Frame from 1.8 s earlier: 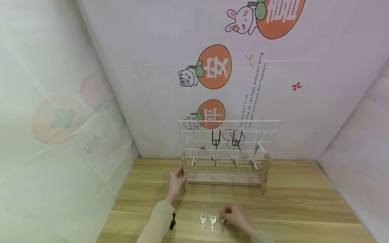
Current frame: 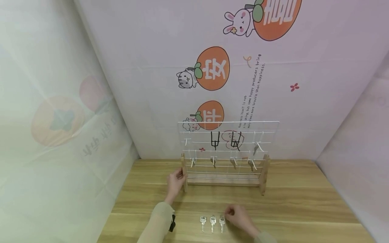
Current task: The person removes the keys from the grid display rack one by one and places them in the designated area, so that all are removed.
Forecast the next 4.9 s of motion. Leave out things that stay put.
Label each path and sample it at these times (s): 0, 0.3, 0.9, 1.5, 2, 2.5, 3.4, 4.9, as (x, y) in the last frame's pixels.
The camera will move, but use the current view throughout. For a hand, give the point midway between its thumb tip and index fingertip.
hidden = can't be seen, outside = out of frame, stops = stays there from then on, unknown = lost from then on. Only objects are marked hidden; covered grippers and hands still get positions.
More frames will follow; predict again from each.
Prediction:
right hand: (229, 216) (234, 211) (245, 187) (262, 161) (265, 149) (263, 145) (264, 147) (265, 154)

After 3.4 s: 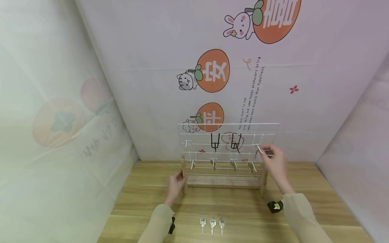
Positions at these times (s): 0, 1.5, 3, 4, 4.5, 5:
silver key: (257, 152) (256, 158) (244, 198) (236, 223) (232, 226) (231, 225)
right hand: (264, 149) (265, 156) (249, 195) (240, 217) (236, 220) (233, 220)

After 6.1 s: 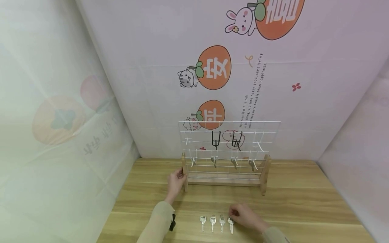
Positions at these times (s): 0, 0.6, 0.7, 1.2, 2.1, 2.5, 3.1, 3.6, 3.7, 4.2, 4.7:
right hand: (233, 217) (235, 218) (235, 218) (234, 211) (219, 183) (211, 176) (202, 169) (199, 163) stops

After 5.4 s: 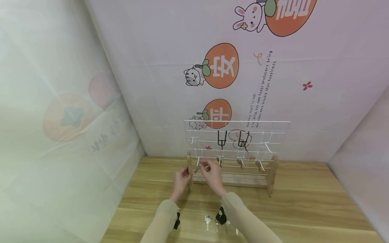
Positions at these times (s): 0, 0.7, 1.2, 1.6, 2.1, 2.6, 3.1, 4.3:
silver key: (198, 168) (197, 171) (196, 173) (200, 182) (208, 197) (221, 210) (231, 213) (248, 225)
right hand: (203, 164) (202, 168) (201, 170) (205, 179) (213, 193) (226, 204) (236, 209) (251, 220)

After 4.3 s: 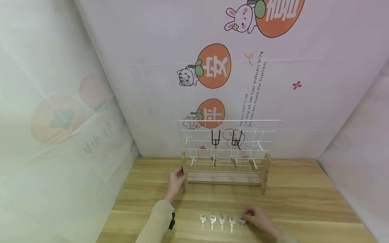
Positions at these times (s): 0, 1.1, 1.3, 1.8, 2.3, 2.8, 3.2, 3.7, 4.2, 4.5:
right hand: (246, 217) (246, 218) (245, 219) (246, 219) (246, 215) (242, 194) (236, 179) (227, 171) (223, 164) (220, 161)

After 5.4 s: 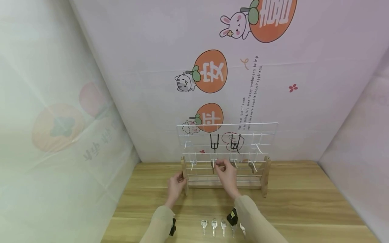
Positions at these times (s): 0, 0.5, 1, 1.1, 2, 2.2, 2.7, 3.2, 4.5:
silver key: (213, 167) (213, 170) (213, 173) (213, 173) (219, 185) (220, 190) (231, 200) (242, 211) (254, 228)
right hand: (219, 164) (218, 166) (217, 168) (218, 168) (224, 182) (226, 186) (236, 197) (245, 207) (258, 222)

